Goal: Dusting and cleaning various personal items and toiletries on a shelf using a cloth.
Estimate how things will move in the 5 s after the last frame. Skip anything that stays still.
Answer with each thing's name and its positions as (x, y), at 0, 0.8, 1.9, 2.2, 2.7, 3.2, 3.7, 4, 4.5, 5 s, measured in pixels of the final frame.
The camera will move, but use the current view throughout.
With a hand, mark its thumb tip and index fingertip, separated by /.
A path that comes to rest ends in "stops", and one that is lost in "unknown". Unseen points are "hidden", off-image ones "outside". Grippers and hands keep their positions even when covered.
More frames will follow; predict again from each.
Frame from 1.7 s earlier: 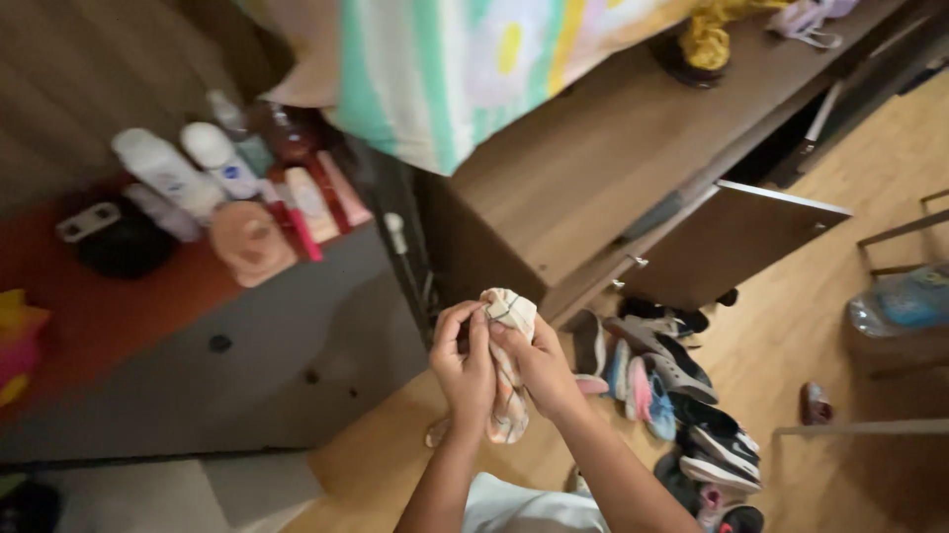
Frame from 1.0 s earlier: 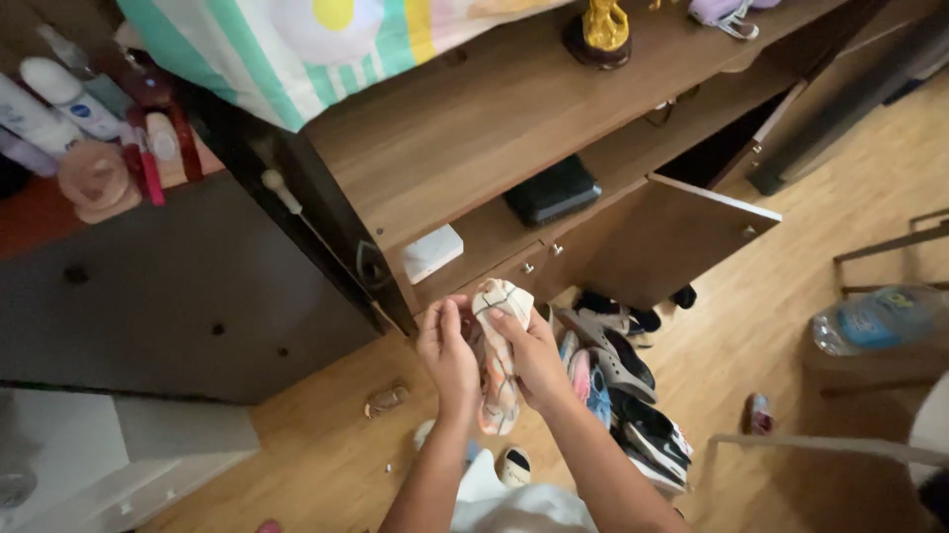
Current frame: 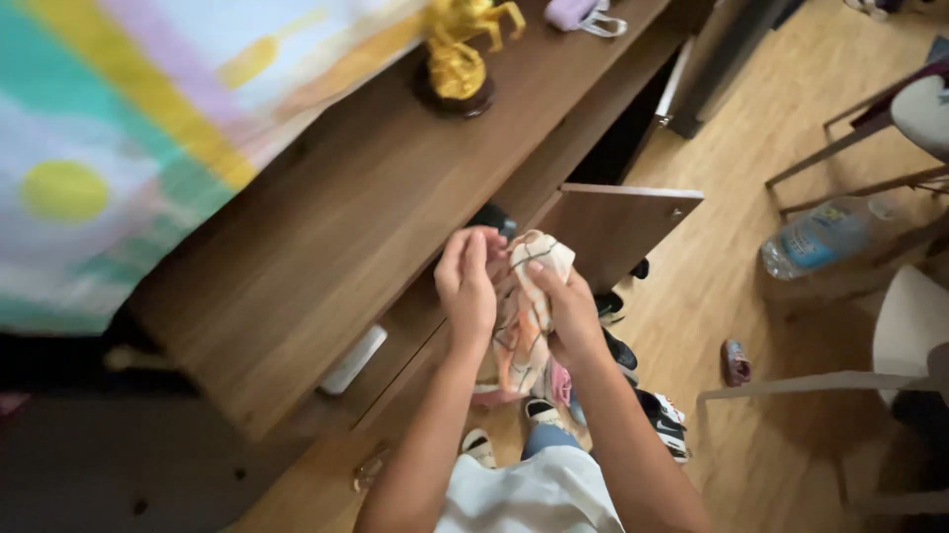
cream plaid cloth: (523, 311) (638, 219) (577, 273) (491, 331) (338, 518) outside outside outside outside outside
lavender handheld fan with strap: (578, 13) (595, 41) (538, 234) (442, 327) outside outside outside outside outside outside
left hand: (479, 235)/(496, 237) (574, 85)/(546, 45) (553, 294)/(521, 260) (490, 339)/(439, 335) outside outside outside outside outside outside
right hand: (529, 261)/(531, 264) (661, 169)/(651, 179) (581, 207)/(568, 226) (475, 295)/(471, 306) outside outside outside outside outside outside

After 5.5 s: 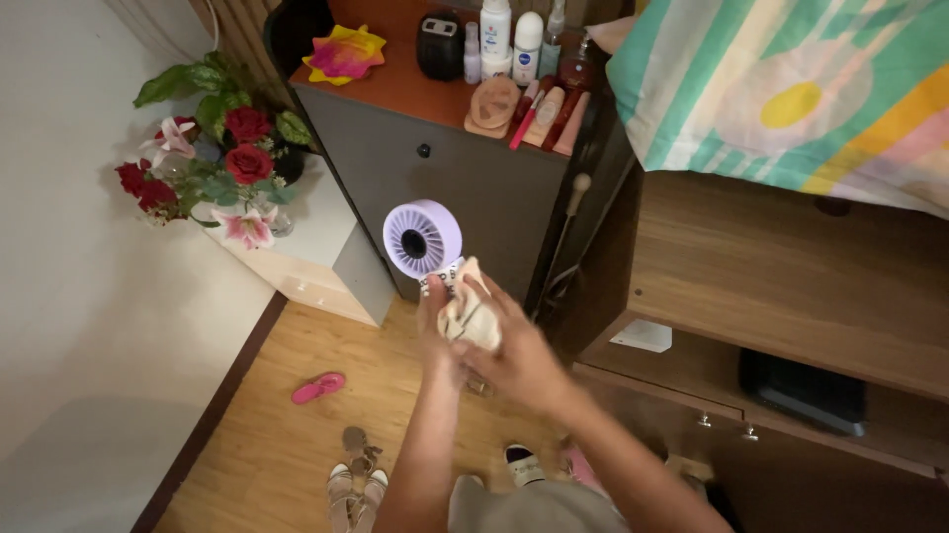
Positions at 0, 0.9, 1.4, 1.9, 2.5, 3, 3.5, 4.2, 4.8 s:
cream plaid cloth: (472, 314) (503, 327) (510, 359) (462, 246) (453, 244) (439, 297) (453, 326) (490, 356) (494, 331)
lavender handheld fan with strap: (436, 271) (450, 275) (436, 293) (473, 318) (461, 302) (402, 270) (407, 276) (420, 278) (423, 279)
left hand: (433, 276)/(451, 277) (502, 280)/(454, 272) (405, 277)/(436, 271) (449, 297)/(474, 284) (445, 288)/(462, 278) (381, 264)/(397, 263) (375, 256)/(419, 269) (385, 268)/(426, 268) (390, 272)/(428, 269)
right hand: (456, 353)/(468, 280) (470, 352)/(488, 342) (498, 384)/(512, 337) (444, 295)/(436, 250) (445, 284)/(440, 239) (435, 331)/(433, 292) (434, 347)/(443, 314) (492, 303)/(493, 304) (475, 311)/(485, 306)

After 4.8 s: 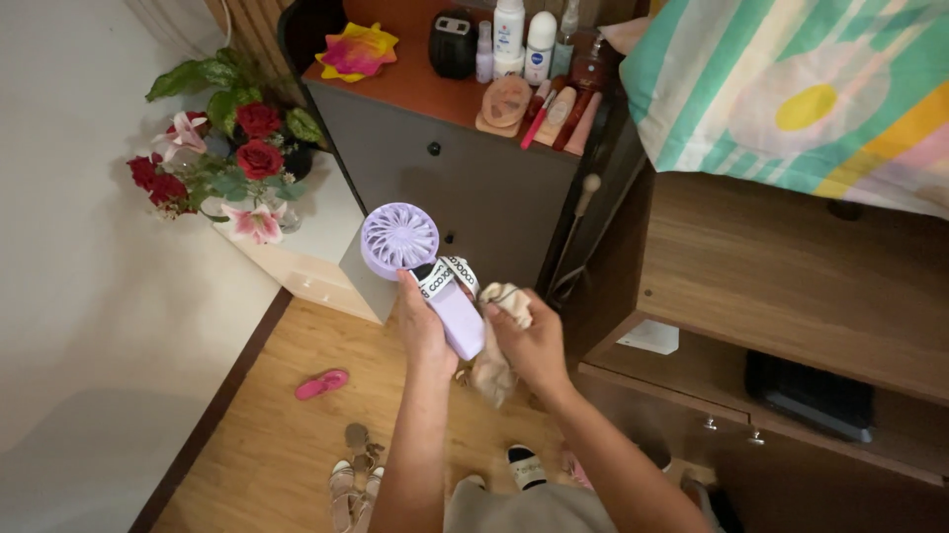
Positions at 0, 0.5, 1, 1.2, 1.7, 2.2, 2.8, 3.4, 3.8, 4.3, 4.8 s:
cream plaid cloth: (498, 329) (482, 315) (481, 302) (493, 290) (517, 287) (507, 259) (498, 257) (472, 274) (458, 295) (472, 325) (491, 362)
lavender handheld fan with strap: (427, 277) (446, 276) (453, 280) (454, 283) (457, 287) (476, 295) (476, 295) (472, 298) (396, 283) (412, 283) (432, 270)
left hand: (394, 269)/(432, 267) (432, 271)/(430, 252) (442, 266)/(439, 261) (440, 270)/(436, 259) (457, 275)/(437, 260) (478, 294)/(481, 276) (490, 299)/(484, 270) (476, 300)/(472, 268) (354, 276)/(393, 270) (388, 284)/(419, 274) (410, 282)/(431, 258)
right hand: (480, 309)/(490, 304) (461, 341)/(465, 312) (475, 321)/(463, 312) (497, 303)/(486, 284) (525, 283)/(513, 272) (514, 251)/(507, 235) (492, 275)/(485, 257) (477, 286)/(467, 279) (459, 326)/(461, 333) (449, 345)/(455, 290) (498, 296)/(486, 303)

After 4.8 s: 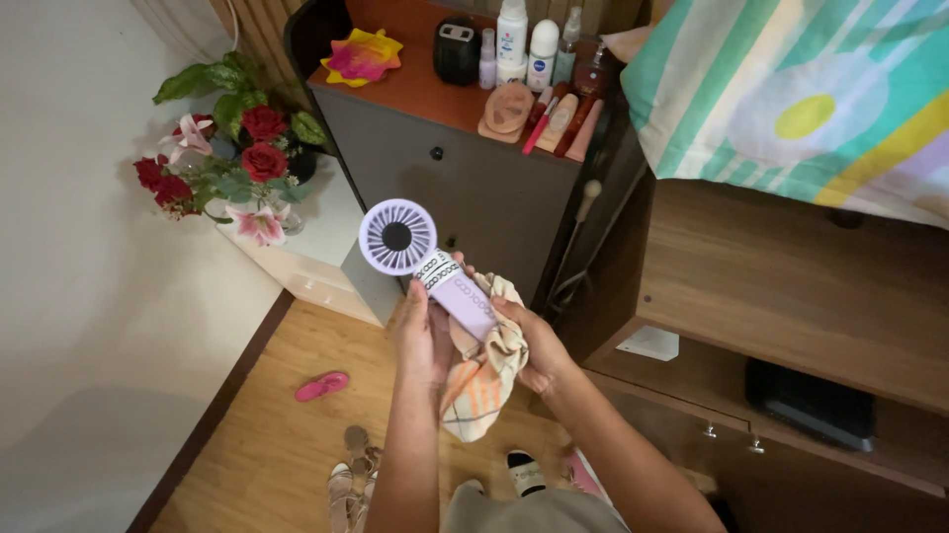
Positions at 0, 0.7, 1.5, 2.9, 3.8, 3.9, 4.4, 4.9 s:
cream plaid cloth: (486, 363) (493, 360) (471, 313) (494, 337) (499, 313) (501, 296) (427, 292) (454, 254)
lavender handheld fan with strap: (430, 269) (412, 268) (425, 271) (429, 290) (415, 285) (416, 290) (445, 300) (457, 321)
left hand: (407, 281)/(430, 258) (386, 273)/(423, 259) (419, 286)/(442, 276) (394, 301)/(437, 280) (378, 294)/(425, 279) (380, 294)/(425, 283) (422, 301)/(458, 302) (433, 295)/(467, 304)
right hand: (495, 297)/(483, 304) (481, 321)/(484, 311) (459, 325)/(480, 281) (467, 351)/(481, 305) (492, 323)/(497, 291) (498, 304)/(501, 263) (432, 319)/(402, 294) (449, 292)/(429, 257)

